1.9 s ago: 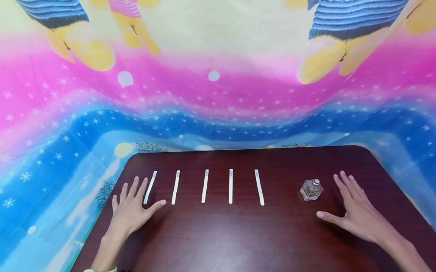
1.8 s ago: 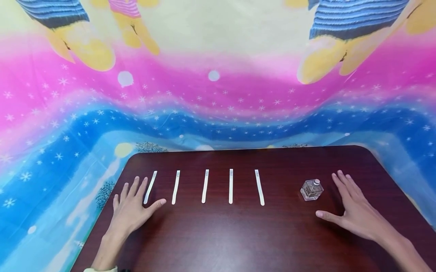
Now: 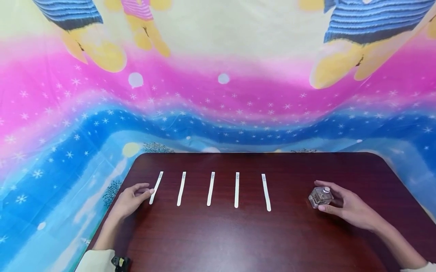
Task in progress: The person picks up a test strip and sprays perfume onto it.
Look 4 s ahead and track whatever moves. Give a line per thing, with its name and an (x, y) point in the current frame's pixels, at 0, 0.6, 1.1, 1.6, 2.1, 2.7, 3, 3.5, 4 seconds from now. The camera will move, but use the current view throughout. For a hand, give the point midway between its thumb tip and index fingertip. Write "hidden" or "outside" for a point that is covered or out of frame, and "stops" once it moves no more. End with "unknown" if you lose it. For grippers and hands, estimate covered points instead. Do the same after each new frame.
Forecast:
white paper test strip: (156, 188) (156, 188) (156, 188) (156, 188) (158, 186) (156, 185) (159, 183) (166, 183) (176, 186)
left hand: (153, 188) (154, 191) (155, 194) (156, 195) (156, 195) (156, 193) (159, 190) (167, 190) (177, 192)
right hand: (321, 195) (318, 194) (317, 198) (318, 197) (320, 195) (323, 188) (325, 185) (330, 179) (329, 176)

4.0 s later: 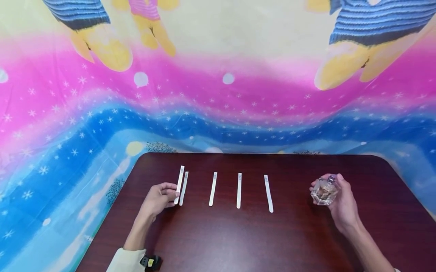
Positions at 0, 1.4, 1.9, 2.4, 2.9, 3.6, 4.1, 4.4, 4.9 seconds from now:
white paper test strip: (179, 185) (193, 186) (201, 186) (208, 187) (216, 188) (224, 187) (232, 188) (237, 187) (239, 187)
glass perfume bottle: (324, 191) (315, 191) (310, 191) (306, 190) (301, 190) (294, 189) (288, 188) (286, 188) (285, 188)
left hand: (180, 192) (194, 194) (201, 194) (209, 194) (217, 195) (225, 194) (233, 195) (238, 195) (240, 195)
right hand: (332, 178) (322, 177) (316, 176) (312, 175) (306, 175) (299, 174) (294, 174) (291, 174) (288, 175)

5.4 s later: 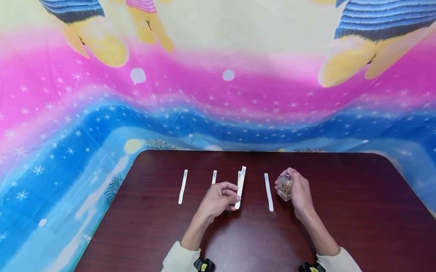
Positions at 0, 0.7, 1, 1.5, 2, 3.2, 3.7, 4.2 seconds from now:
white paper test strip: (240, 187) (245, 191) (247, 192) (250, 193) (248, 192) (251, 194) stops
glass perfume bottle: (285, 187) (282, 188) (282, 189) (281, 190) (275, 187) (266, 184) (269, 183) (273, 180)
left hand: (242, 196) (247, 199) (249, 200) (251, 201) (250, 200) (253, 202) stops
right hand: (289, 174) (285, 174) (284, 174) (283, 174) (275, 172) (268, 174) (270, 174) (276, 169)

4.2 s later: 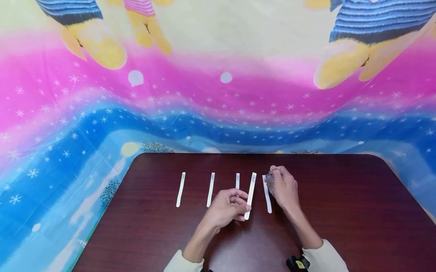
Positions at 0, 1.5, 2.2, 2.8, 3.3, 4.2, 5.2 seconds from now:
white paper test strip: (251, 196) (215, 190) (190, 188) (175, 188) (166, 189) (155, 187) (154, 189)
glass perfume bottle: (270, 181) (298, 192) (305, 194) (308, 196) stops
left hand: (253, 204) (215, 198) (190, 196) (176, 196) (165, 195) (153, 193) (152, 195)
right hand: (274, 170) (304, 176) (311, 178) (313, 181) stops

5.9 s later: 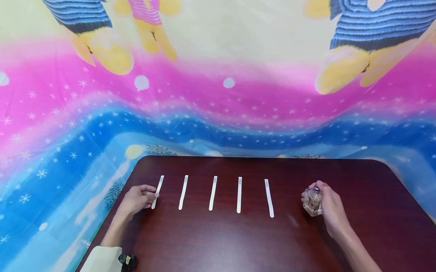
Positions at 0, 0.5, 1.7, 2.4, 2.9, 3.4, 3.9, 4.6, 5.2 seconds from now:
white paper test strip: (183, 193) (183, 193) (183, 192) (184, 192) (185, 192) (187, 191) (192, 188) (193, 189) (197, 189)
left hand: (159, 194) (181, 198) (183, 200) (182, 200) (183, 201) (186, 198) (189, 197) stops

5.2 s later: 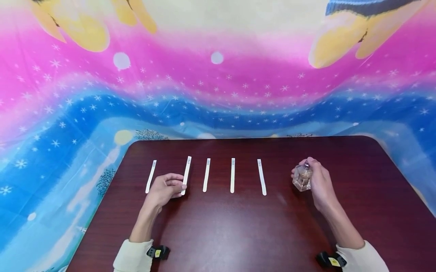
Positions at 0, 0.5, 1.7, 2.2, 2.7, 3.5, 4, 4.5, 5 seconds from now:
white paper test strip: (186, 175) (193, 174) (209, 169) (216, 169) (226, 171) (239, 176) (246, 176) (249, 175) (253, 179)
glass perfume bottle: (302, 177) (299, 176) (290, 173) (286, 173) (285, 172) (279, 172) (275, 170) (270, 168) (265, 167)
left hand: (186, 183) (193, 182) (210, 177) (216, 177) (227, 179) (240, 184) (248, 185) (251, 185) (255, 188)
right hand: (307, 162) (304, 160) (296, 158) (291, 159) (290, 158) (284, 156) (279, 156) (273, 154) (268, 155)

